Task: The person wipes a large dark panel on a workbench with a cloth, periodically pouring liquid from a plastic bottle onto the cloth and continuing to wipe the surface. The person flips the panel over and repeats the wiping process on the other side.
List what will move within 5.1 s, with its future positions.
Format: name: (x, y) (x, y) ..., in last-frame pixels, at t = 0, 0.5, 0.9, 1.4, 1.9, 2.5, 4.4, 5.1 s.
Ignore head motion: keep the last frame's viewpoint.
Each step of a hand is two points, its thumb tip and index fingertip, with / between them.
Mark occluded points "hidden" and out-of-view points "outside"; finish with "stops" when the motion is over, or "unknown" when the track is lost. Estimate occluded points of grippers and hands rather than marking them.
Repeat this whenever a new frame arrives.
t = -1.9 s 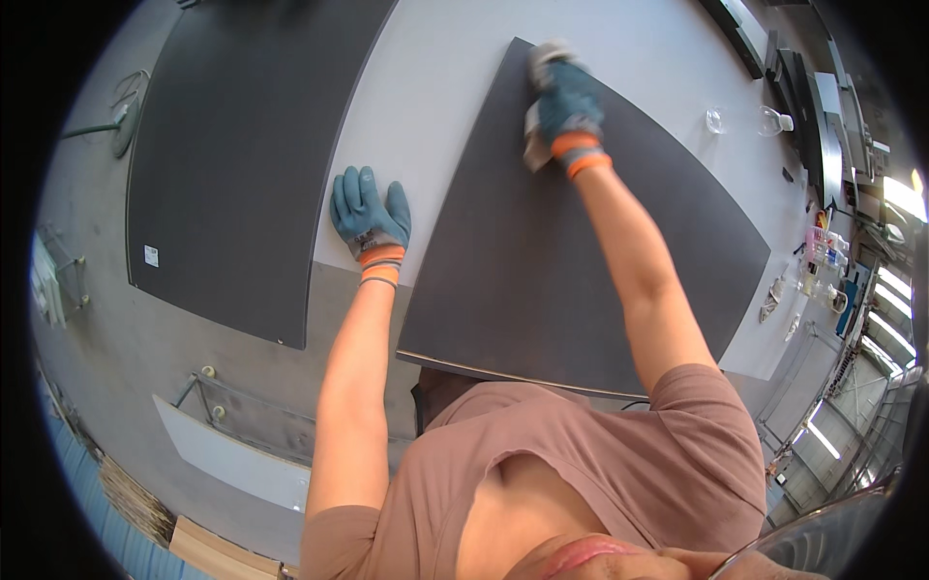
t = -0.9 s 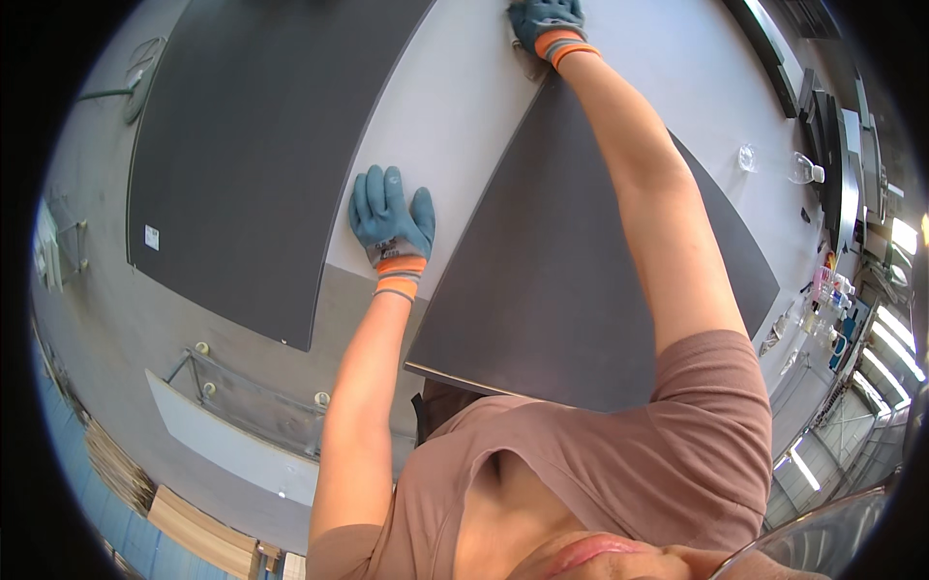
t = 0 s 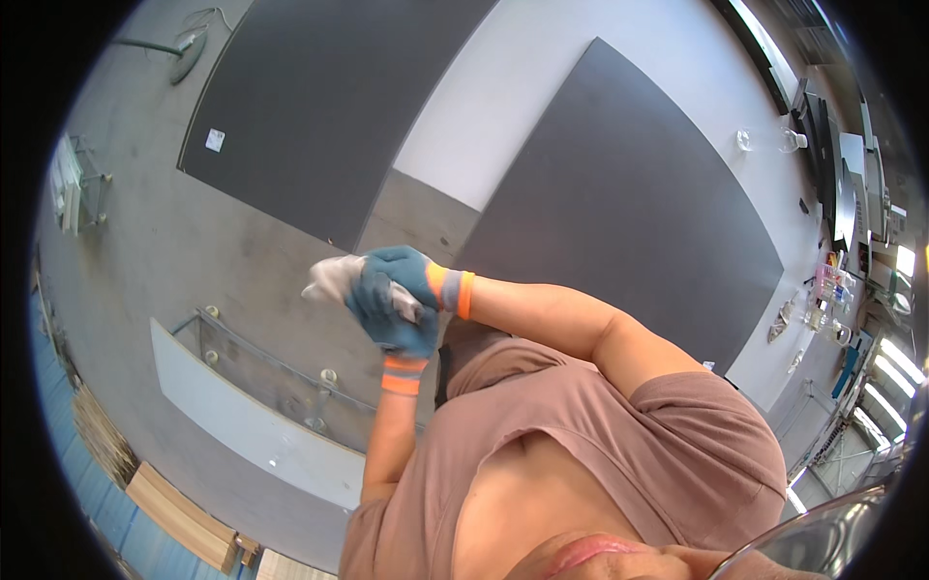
beige wiping cloth: (348, 283) (452, 216) (477, 232) (567, 102) (498, 219) (467, 244) (688, 391) (707, 215)
left hand: (414, 308)/(379, 290) (394, 299)/(401, 296) (444, 261)/(455, 257) (417, 259)/(451, 257) (393, 255)/(448, 250) (392, 235)/(445, 236) (387, 203)/(395, 206) (666, 200)/(660, 177)
right hand: (367, 267)/(357, 273) (464, 192)/(447, 193) (492, 259)/(481, 235) (557, 87)/(570, 64) (506, 255)/(504, 229) (455, 268)/(447, 241) (707, 385)/(698, 376) (690, 229)/(706, 218)

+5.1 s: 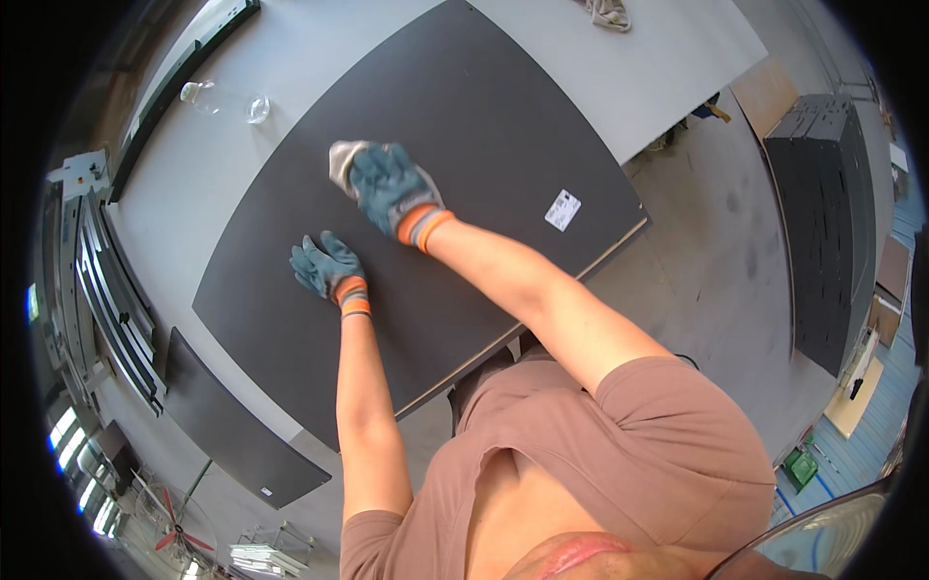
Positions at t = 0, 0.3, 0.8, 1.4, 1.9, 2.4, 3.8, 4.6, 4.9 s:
beige wiping cloth: (353, 165) (357, 61) (518, 50) (679, 176) (371, 223) (345, 240) (247, 346) (359, 478) (346, 484)
left hand: (327, 231)/(303, 236) (342, 224)/(311, 227) (337, 231)/(306, 237) (339, 225)/(307, 233) (307, 258)/(291, 259) (403, 438)/(412, 433) (397, 422)/(380, 416) (349, 485)/(349, 465) (358, 489)/(354, 465)
right hand: (366, 196)/(356, 167) (355, 76)/(353, 56) (492, 79)/(522, 49) (686, 178)/(688, 163) (403, 249)/(389, 211) (365, 278)/(345, 247) (263, 351)/(247, 345) (340, 485)/(347, 498) (343, 477)/(335, 470)

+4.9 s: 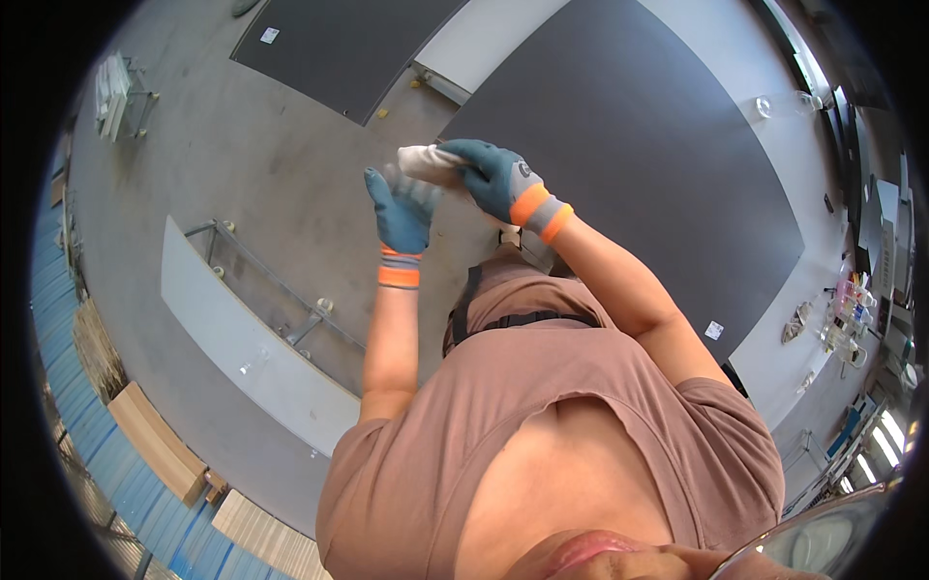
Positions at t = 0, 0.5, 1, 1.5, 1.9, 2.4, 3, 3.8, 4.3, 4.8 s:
beige wiping cloth: (430, 165) (443, 221) (484, 207) (527, 216) (643, 216) (756, 271) (752, 273) (774, 209) (774, 199) (772, 191)
left hand: (372, 177)/(400, 164) (384, 203)/(434, 181) (449, 177)/(467, 169) (491, 182)/(520, 185) (551, 172)/(551, 169) (701, 199)/(701, 170) (695, 203)/(697, 171) unknown
right hand: (458, 164)/(447, 146) (450, 187)/(443, 184) (536, 200)/(538, 161) (540, 212)/(527, 185) (658, 217)/(653, 191) (742, 274)/(757, 267) (735, 279)/(751, 272) (768, 208)/(771, 208) (765, 196)/(772, 196) (764, 194)/(769, 191)

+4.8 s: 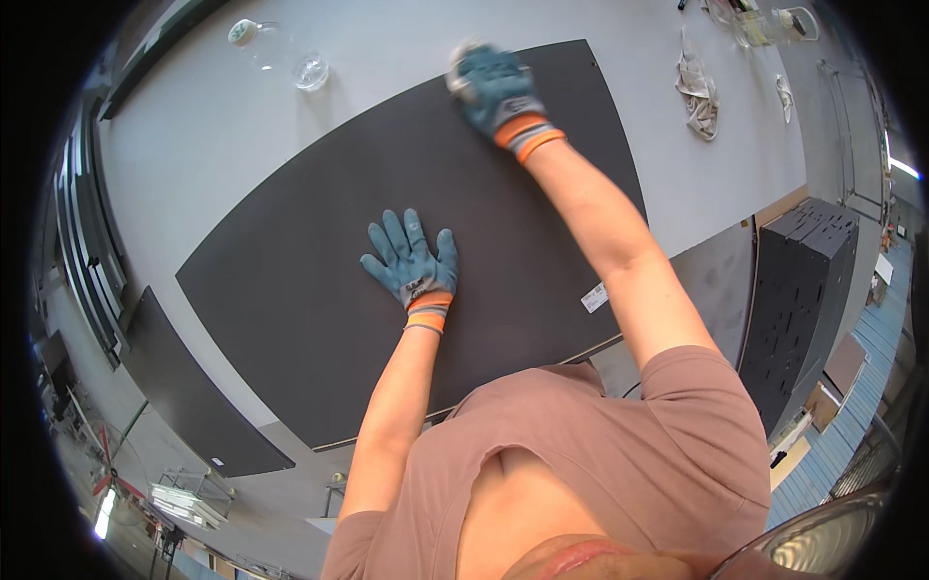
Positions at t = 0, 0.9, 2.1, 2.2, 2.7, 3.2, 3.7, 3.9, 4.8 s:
beige wiping cloth: (467, 70) (542, 5) (606, 210) (602, 173) (621, 206) (636, 236) (679, 310) (683, 259) (604, 266)
left hand: (444, 234)/(407, 210) (434, 238)/(400, 215) (427, 230)/(391, 207) (429, 230)/(392, 207) (428, 231)/(392, 209) (425, 226)/(386, 204) (427, 212)/(386, 190) (429, 208)/(383, 190) (561, 215)/(602, 214)
right hand: (466, 89)/(464, 78) (535, 20)/(529, 12) (586, 239)/(596, 219) (578, 205)/(593, 182) (585, 70)/(575, 55) (630, 266)/(629, 244) (705, 315)/(697, 307) (716, 273)/(705, 258) (648, 247)/(583, 237)

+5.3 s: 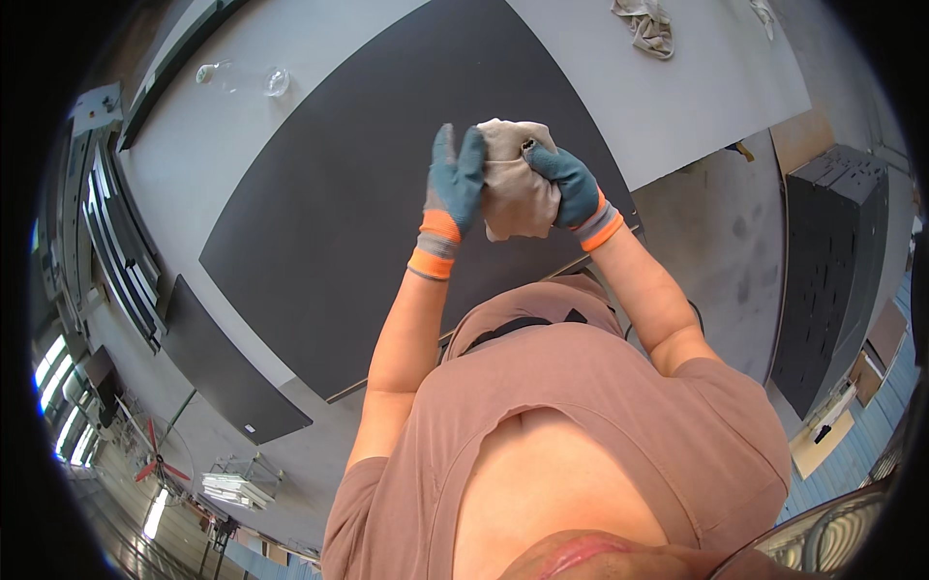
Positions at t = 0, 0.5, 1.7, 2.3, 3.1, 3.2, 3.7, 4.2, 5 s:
beige wiping cloth: (517, 177) (469, 158) (439, 93) (456, 97) (465, 100) (466, 81) (414, 26) (441, 11) (441, 5)
clear plastic bottle with white cap: (245, 80) (245, 80) (286, 71) (379, 163) (394, 154) (380, 131) (255, 64) stops
left hand: (471, 133)/(450, 128) (418, 147)/(448, 131) (303, 54)/(281, 53) (393, 124)/(407, 146) (412, 132)/(414, 149) (394, 119)/(394, 124) (277, 52)/(246, 65) (325, 88)/(275, 103) (368, 112)/(335, 108)
right hand: (532, 144)/(503, 142) (495, 127)/(454, 130) (445, 73)/(441, 68) (472, 80)/(454, 76) (480, 76)/(461, 75) (482, 57)/(467, 54) (396, 42)/(395, 22) (423, 22)/(420, 16) (417, 20)/(418, 14)

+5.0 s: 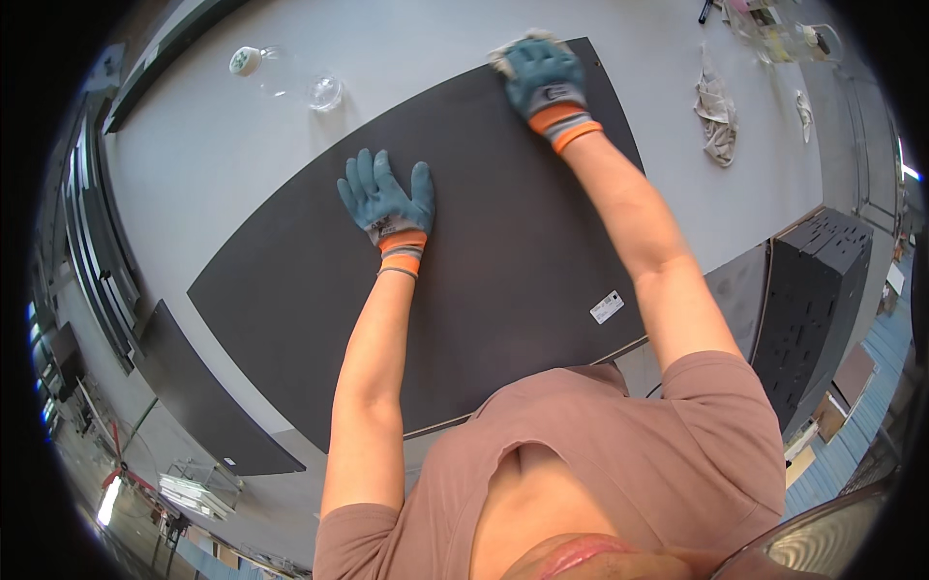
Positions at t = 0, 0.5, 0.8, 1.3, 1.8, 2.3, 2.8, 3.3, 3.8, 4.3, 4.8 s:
beige wiping cloth: (525, 54) (560, 49) (464, 77) (506, 61) (537, 56) (447, 141) (447, 141) (447, 141) (447, 141) (447, 141) (436, 147)
left hand: (421, 167)/(382, 153) (419, 166)/(382, 152) (418, 167)/(382, 153) (417, 166)/(384, 151) (418, 165)/(384, 151) (413, 169)/(407, 142) (413, 171)/(406, 144) (414, 172)/(408, 143) (417, 170)/(407, 143) (418, 170)/(409, 143) (409, 171)/(385, 144)
right hand: (498, 66)/(500, 59) (525, 55)/(530, 50) (448, 97)/(450, 87) (479, 70)/(486, 65) (510, 69)/(510, 61) (508, 66)/(507, 56) (517, 54)/(529, 52) (525, 58)/(536, 53) (523, 55)/(531, 43) (522, 56)/(531, 47) (446, 124)/(448, 108)

